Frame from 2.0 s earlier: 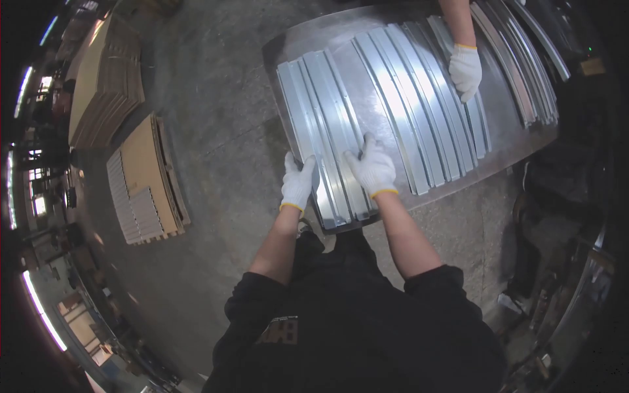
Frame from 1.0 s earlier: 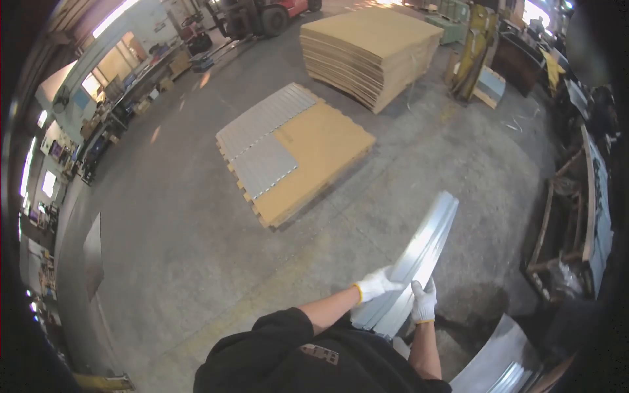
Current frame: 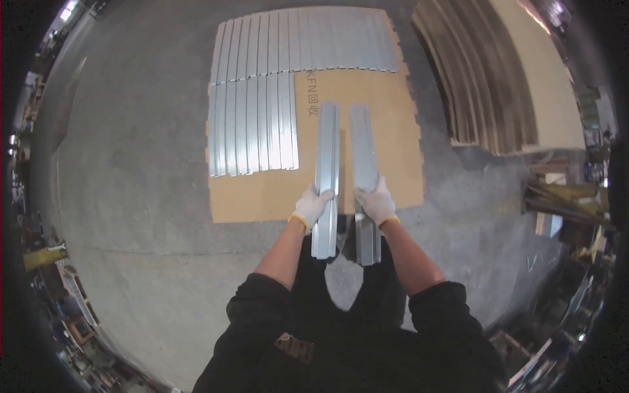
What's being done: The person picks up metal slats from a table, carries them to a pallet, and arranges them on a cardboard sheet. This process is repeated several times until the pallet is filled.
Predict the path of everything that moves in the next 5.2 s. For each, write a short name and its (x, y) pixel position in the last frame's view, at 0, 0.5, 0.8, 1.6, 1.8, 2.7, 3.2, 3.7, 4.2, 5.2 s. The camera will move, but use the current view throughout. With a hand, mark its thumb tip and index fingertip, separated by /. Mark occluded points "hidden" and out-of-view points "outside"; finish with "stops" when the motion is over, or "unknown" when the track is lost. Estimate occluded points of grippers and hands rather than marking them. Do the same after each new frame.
ribbed silver metal slat: (326, 177) (311, 127) (310, 126) (306, 128) (306, 127) (297, 121) stops
ribbed silver metal slat: (366, 179) (335, 126) (333, 126) (320, 126) (319, 126) (312, 120) stops
left hand: (333, 191)/(318, 187) (318, 132)/(306, 132) (314, 135)/(305, 130) (308, 172)/(306, 173) (310, 172)/(310, 174) (302, 165)/(302, 165) (305, 167)/(305, 170) (328, 226)/(328, 231) (346, 335)/(347, 324) outside
right hand: (358, 187)/(376, 176) (332, 130)/(343, 120) (330, 129)/(340, 122) (322, 127)/(327, 126) (316, 128)/(328, 122) (310, 119)/(320, 116) (315, 122)/(323, 119) (443, 310)/(439, 307) (227, 384)/(226, 379) outside

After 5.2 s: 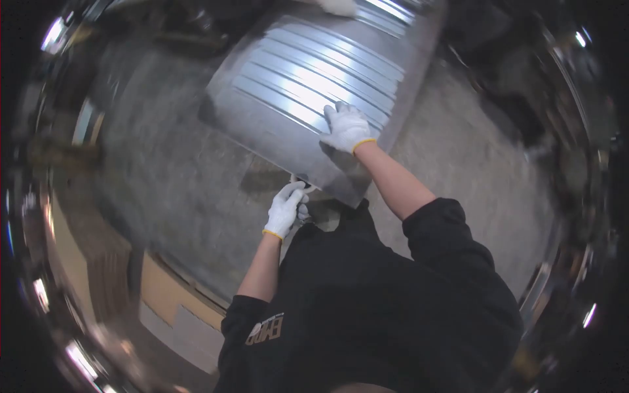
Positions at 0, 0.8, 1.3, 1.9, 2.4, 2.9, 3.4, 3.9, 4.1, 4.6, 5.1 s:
ribbed silver metal slat: (293, 106) (272, 165) (148, 272) (133, 315) (163, 309) (171, 309) (166, 312) stops
ribbed silver metal slat: (304, 94) (279, 148) (160, 241) (133, 298) (154, 302) (161, 303) (164, 306) stops
left hand: (300, 191)/(304, 186) (292, 167)/(290, 168) (171, 250)/(177, 243) (134, 308)/(144, 308) (160, 306)/(167, 306) (170, 306)/(174, 312) (169, 305)/(174, 307) (175, 297)/(176, 297) stops
right hand: (322, 136)/(330, 119) (295, 156)/(306, 148) (170, 244)/(176, 230) (138, 297)/(137, 289) (156, 303)/(153, 299) (164, 301)/(161, 298) (166, 305)/(165, 301) (168, 308)/(166, 303) stops

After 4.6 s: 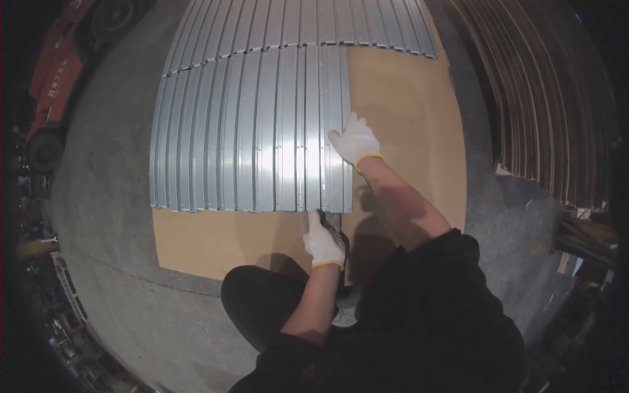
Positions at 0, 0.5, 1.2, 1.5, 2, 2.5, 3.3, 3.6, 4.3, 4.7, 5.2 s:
left hand: (314, 210)/(314, 212) (321, 211)/(317, 214) (323, 212)/(317, 207) (331, 241)/(327, 240) (187, 357)/(190, 340) outside unknown
right hand: (335, 131)/(350, 127) (336, 128)/(351, 124) (335, 128)/(351, 119) (366, 154)/(376, 143) outside outside unknown

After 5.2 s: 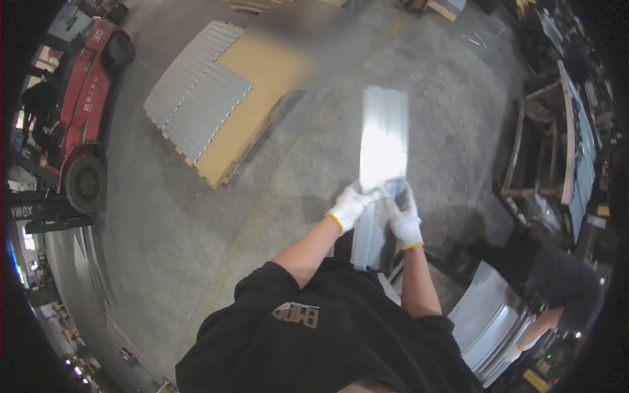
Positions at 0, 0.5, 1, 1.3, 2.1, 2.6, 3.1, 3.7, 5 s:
ribbed silver metal slat: (371, 177) (272, 50) (249, 54) (246, 66) (243, 64) (241, 65) (236, 65) stops
ribbed silver metal slat: (395, 179) (281, 34) (259, 52) (252, 56) (253, 59) (248, 62) (243, 62) stops
left hand: (382, 192)/(378, 182) (285, 51)/(281, 68) (253, 53)/(255, 62) (247, 62)/(242, 72) (263, 82)/(262, 91) (262, 79)/(262, 84) (259, 80)/(258, 82) stops
right hand: (384, 196)/(398, 179) (286, 46)/(299, 42) (260, 55)/(267, 54) (251, 57)/(254, 54) (254, 65)/(257, 58) (248, 66)/(253, 61) (243, 66)/(246, 60) stops

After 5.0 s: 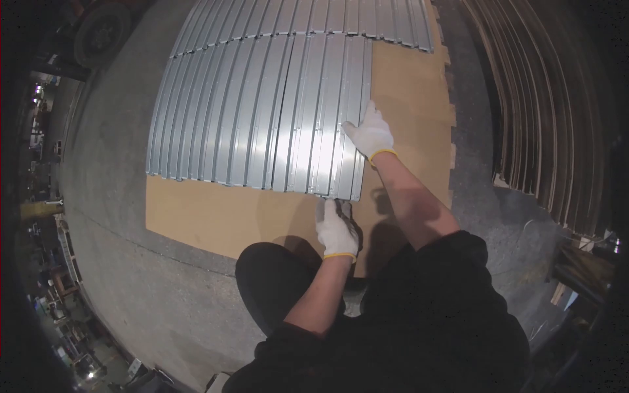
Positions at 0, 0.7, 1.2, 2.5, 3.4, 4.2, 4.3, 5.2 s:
left hand: (330, 201)/(328, 201) (328, 199)/(321, 198) (330, 199)/(323, 197) (345, 254)/(346, 246) outside outside outside outside
right hand: (347, 123)/(372, 106) (346, 124)/(369, 103) (347, 125)/(368, 102) (393, 173)/(409, 154) (143, 364)/(149, 364) unknown

